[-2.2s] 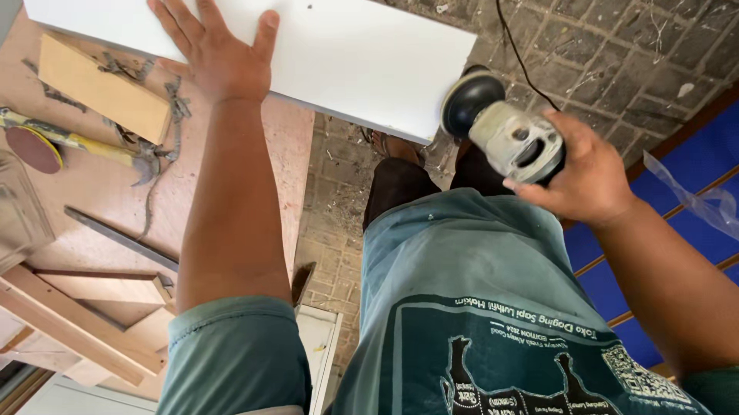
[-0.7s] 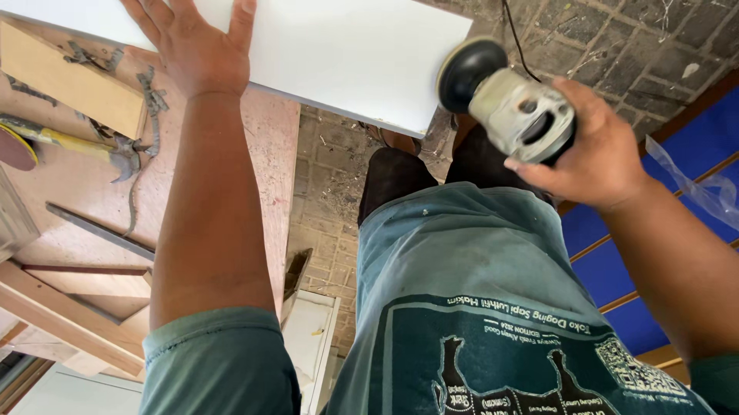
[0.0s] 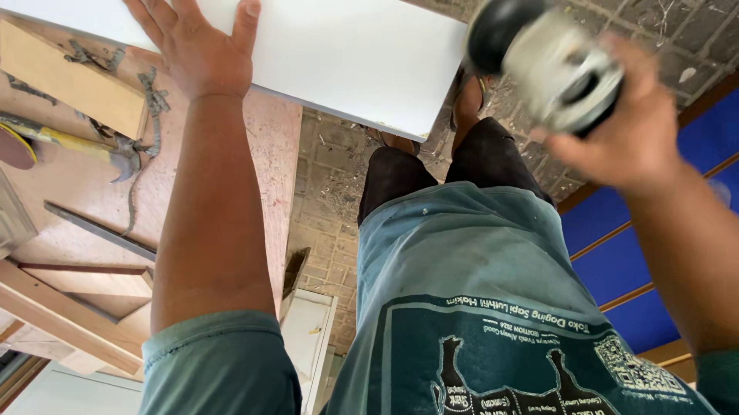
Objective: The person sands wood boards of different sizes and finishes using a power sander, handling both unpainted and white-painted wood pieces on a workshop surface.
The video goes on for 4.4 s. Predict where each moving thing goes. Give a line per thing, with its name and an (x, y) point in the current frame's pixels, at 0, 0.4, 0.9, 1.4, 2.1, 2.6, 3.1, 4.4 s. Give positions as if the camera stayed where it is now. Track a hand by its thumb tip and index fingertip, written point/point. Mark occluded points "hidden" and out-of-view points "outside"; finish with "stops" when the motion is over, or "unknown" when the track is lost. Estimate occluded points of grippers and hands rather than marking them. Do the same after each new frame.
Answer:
teal angle grinder with sanding disc: (562, 75) (497, 167) (561, 68) (522, 133) (582, 56) (494, 164) (567, 51) outside
white-faced board: (248, 29) (248, 28) (235, 33) (226, 18) (226, 18) (228, 21) stops
left hand: outside outside outside outside outside outside outside (345, 109)/(348, 92)
right hand: (543, 131)/(604, 43) (507, 209)/(530, 133) (548, 124)/(610, 31) (523, 173)/(555, 96) (560, 118)/(631, 21) (507, 206)/(526, 130) (556, 106)/(619, 12) outside

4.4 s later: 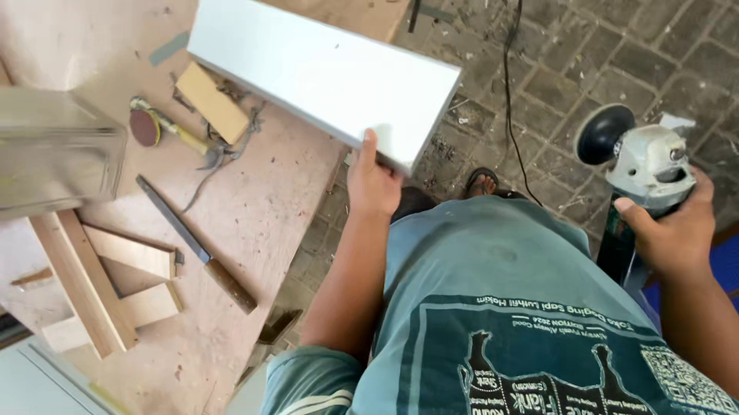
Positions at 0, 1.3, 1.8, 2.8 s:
teal angle grinder with sanding disc: (637, 187) (497, 158) (475, 155) (473, 155)
white-faced board: (321, 81) (360, 20) (362, 14) (358, 14)
left hand: (368, 135)/(373, 134) (376, 24)/outside stops
right hand: (623, 202)/(684, 170) (514, 143)/(544, 159) (500, 133)/(517, 163) (496, 134)/(504, 148)

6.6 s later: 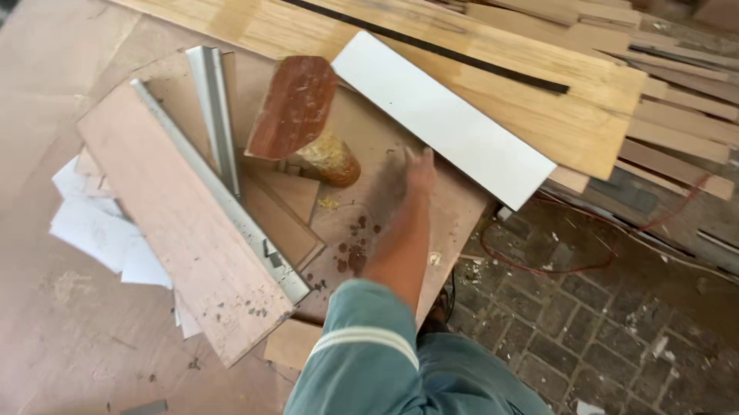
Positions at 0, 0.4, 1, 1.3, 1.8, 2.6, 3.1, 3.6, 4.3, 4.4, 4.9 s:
unpainted wood board: (185, 219) (185, 219) (185, 219) (169, 242) (184, 364) outside outside outside outside outside outside
left hand: (430, 164)/(425, 158) (329, 330)/(345, 317) (244, 318)/(243, 326) (187, 373)/(189, 353) outside outside outside outside outside outside outside

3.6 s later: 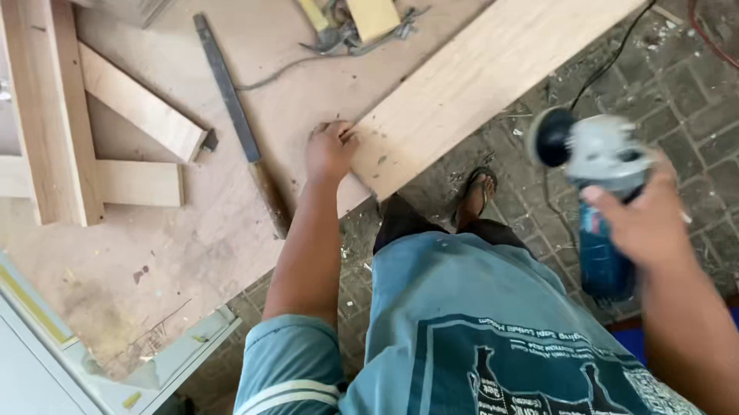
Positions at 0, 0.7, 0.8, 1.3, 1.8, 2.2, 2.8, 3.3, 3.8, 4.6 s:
teal angle grinder with sanding disc: (603, 190) (416, 202) (418, 196) (399, 186) (386, 197) (398, 189) (418, 183) (618, 53) outside outside
unpainted wood board: (491, 71) (447, 103) (446, 101) (442, 93) (444, 92) (438, 92) (457, 93) (516, 25) (517, 19) (476, 38)
left hand: (353, 135)/(349, 123) (363, 130)/(357, 125) (364, 130)/(358, 131) (363, 126)/(352, 132) (365, 128)/(355, 130) (362, 126)/(351, 131) (357, 128)/(367, 113) (405, 127)/(372, 100) (406, 131)/(371, 103) (385, 184)/(353, 174)
right hand: (589, 190)/(639, 152) (401, 230)/(441, 179) (403, 225)/(443, 175) (387, 218)/(422, 165) (379, 225)/(409, 169) (390, 218)/(424, 162) (410, 212)/(449, 160) (593, 79)/(656, 24) outside outside

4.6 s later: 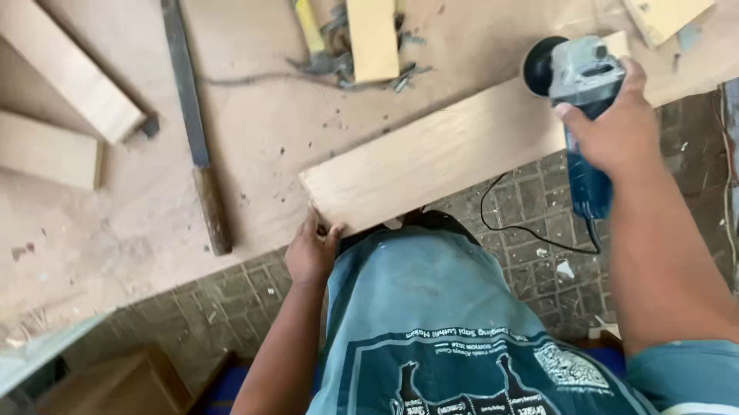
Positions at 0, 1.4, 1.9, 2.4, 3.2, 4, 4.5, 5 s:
teal angle grinder with sanding disc: (587, 104) (326, 198) (325, 214) (323, 212) (340, 226) (679, 264) (679, 311) (625, 332)
unpainted wood board: (468, 141) (402, 200) (400, 192) (398, 199) (405, 193) (486, 149) (503, 184) (457, 193)
left hand: (341, 224)/(309, 202) (333, 238)/(336, 230) (337, 235)/(341, 230) (334, 238)/(337, 230) (323, 263)/(326, 246) (460, 196)/(454, 122) (426, 218)/(462, 165) (385, 202)/(432, 162)
right hand: (563, 109)/(623, 59) (322, 226)/(330, 162) (329, 240)/(324, 180) (327, 239)/(326, 180) (348, 258)/(351, 191) (670, 261)/(720, 247) (682, 308)/(720, 309) (647, 324)/(625, 352)

